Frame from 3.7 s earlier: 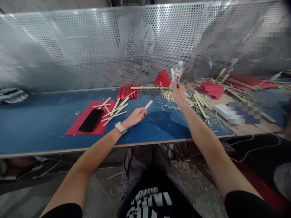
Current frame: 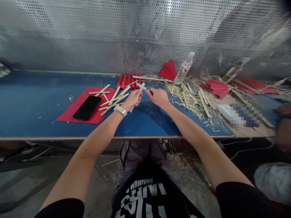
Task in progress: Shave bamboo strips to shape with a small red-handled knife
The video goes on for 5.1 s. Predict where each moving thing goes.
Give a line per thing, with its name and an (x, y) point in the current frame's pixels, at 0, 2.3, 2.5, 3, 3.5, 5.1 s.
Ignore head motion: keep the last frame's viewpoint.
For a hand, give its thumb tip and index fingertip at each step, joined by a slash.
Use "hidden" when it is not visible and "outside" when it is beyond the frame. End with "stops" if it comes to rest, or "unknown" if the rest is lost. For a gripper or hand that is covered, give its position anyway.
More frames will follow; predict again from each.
left hand: (141, 89)/(141, 96) (144, 87)/(147, 89) (144, 88)/(146, 90) (143, 86)/(144, 89) (146, 88)/(144, 91) (143, 84)/(143, 94)

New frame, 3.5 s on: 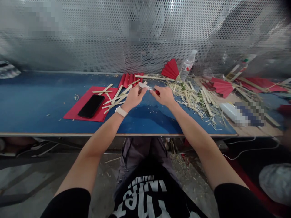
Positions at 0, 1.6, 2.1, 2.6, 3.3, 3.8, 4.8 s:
right hand: (150, 90)/(156, 95) (146, 86)/(153, 95) (147, 89)/(156, 96) stops

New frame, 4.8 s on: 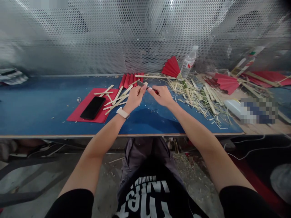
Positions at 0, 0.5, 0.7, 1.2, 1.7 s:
right hand: (146, 88)/(156, 94) (146, 87)/(156, 94) (146, 86)/(156, 94) (147, 86)/(155, 95) (146, 85)/(150, 96)

